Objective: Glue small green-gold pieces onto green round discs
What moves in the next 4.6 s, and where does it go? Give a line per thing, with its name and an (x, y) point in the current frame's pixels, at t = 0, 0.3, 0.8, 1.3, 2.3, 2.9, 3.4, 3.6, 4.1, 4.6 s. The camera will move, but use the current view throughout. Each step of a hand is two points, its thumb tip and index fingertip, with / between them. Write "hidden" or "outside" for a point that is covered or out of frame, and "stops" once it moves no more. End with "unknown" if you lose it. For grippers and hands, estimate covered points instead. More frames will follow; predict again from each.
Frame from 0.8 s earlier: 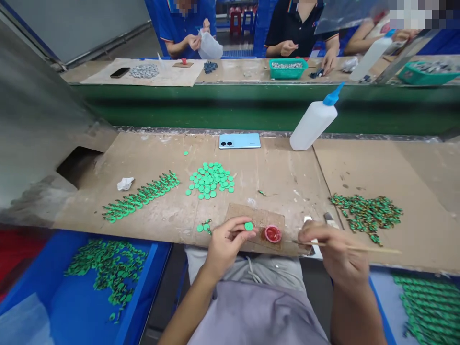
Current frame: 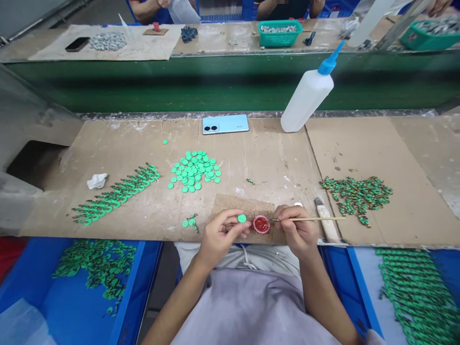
green round disc: (241, 218) (242, 218) (244, 220) (246, 223) (251, 234) (251, 234) (250, 234) stops
thin wooden glue applicator stick: (308, 218) (302, 221) (287, 217) (283, 218) (297, 242) (297, 243) (292, 260) (309, 262) (294, 255) (293, 247)
left hand: (249, 223)/(244, 214) (249, 223)/(245, 215) (250, 226)/(247, 217) (253, 229)/(250, 220) (258, 241)/(256, 230) (258, 241)/(257, 230) (257, 240)/(256, 232) stops
right hand: (284, 220)/(276, 222) (279, 221)/(272, 223) (264, 216)/(261, 226) (262, 215)/(259, 226) (272, 239)/(262, 245) (269, 239)/(262, 245) (261, 251)/(253, 252) (274, 249)/(264, 253) (265, 245)/(259, 251) (264, 244)/(257, 246)

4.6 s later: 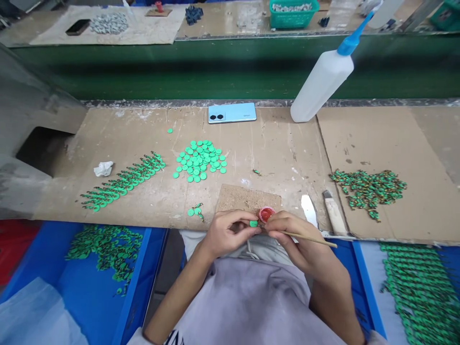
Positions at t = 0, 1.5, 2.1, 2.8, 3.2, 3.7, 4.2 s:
green round disc: (253, 223) (249, 210) (247, 210) (248, 211) (248, 217) (256, 225) (255, 229)
thin wooden glue applicator stick: (300, 237) (335, 218) (325, 230) (368, 200) (344, 226) (295, 226) (292, 225)
small green-gold figure piece: hidden hidden hidden hidden (316, 203) (263, 220) (261, 223)
left hand: (261, 230)/(258, 222) (248, 210)/(250, 207) (255, 213)/(249, 206) (253, 214)/(252, 205) (260, 225)/(255, 213) (264, 236)/(260, 223) (266, 244)/(258, 230)
right hand: (271, 233)/(264, 235) (319, 206)/(307, 202) (314, 213)/(301, 208) (352, 192)/(347, 194) (326, 201)/(322, 199) (265, 223)/(266, 222) (266, 225)/(262, 225)

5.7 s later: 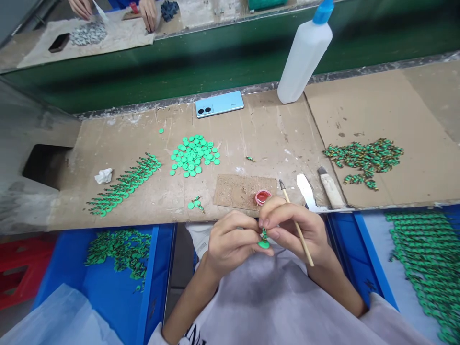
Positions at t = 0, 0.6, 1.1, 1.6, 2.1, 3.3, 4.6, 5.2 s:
left hand: (274, 246)/(264, 245) (277, 250)/(255, 250) (282, 258)/(250, 251) (273, 246)/(248, 255) (281, 257)/(246, 251) (272, 240)/(247, 255) (268, 238)/(256, 249) (274, 244)/(237, 247)
right hand: (267, 232)/(264, 233) (266, 229)/(266, 227) (270, 231)/(270, 229) (270, 233)/(271, 231) (269, 234)/(269, 230) (269, 231)/(269, 228) (269, 230)/(270, 227) (269, 242)/(269, 240)

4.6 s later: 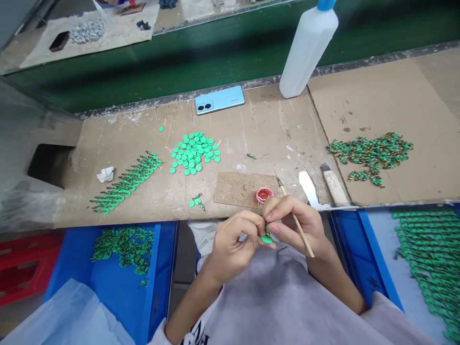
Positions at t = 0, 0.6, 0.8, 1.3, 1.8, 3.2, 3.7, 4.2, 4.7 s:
green round disc: (267, 240) (257, 238) (253, 238) (250, 231) (251, 229) (254, 229) (254, 225) stops
thin wooden glue applicator stick: (295, 218) (298, 227) (292, 228) (290, 226) stops
small green-gold figure piece: (267, 230) (258, 226) (255, 227) (252, 219) (250, 217) (253, 218) (254, 212) stops
left hand: (268, 236)/(256, 247) (273, 243)/(237, 245) (270, 242)/(232, 244) (267, 237)/(233, 238) (262, 237)/(244, 236) (248, 225)/(234, 247) (259, 229)/(247, 232) stops
right hand: (268, 228)/(270, 225) (269, 240)/(268, 239) (262, 244)/(259, 242) (260, 239)/(255, 237) (258, 227)/(254, 230) (258, 226)/(255, 232) (259, 221)/(254, 228) stops

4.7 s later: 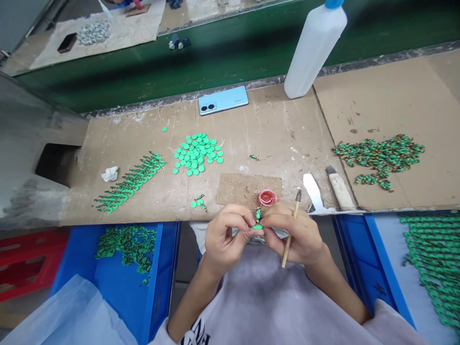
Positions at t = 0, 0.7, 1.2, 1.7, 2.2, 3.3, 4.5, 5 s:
green round disc: (257, 227) (257, 226) (257, 227) (257, 227) (259, 225) (257, 228) (267, 233) (261, 233)
thin wooden glue applicator stick: (291, 228) (291, 227) (291, 229) (290, 228) (292, 226) (290, 228) (305, 233) (297, 232)
left hand: (264, 233)/(249, 234) (265, 232)/(247, 234) (253, 225)/(245, 238) (250, 223)/(246, 240) (266, 227)/(243, 236) (254, 224)/(236, 245) (282, 240)/(245, 241) (259, 228)/(238, 248)
right hand: (262, 224)/(257, 230) (262, 223)/(260, 231) (262, 224)/(259, 233) (263, 223)/(259, 231) (264, 222)/(261, 229) (263, 224)/(259, 231) (272, 231)/(272, 237) (267, 228)/(265, 237)

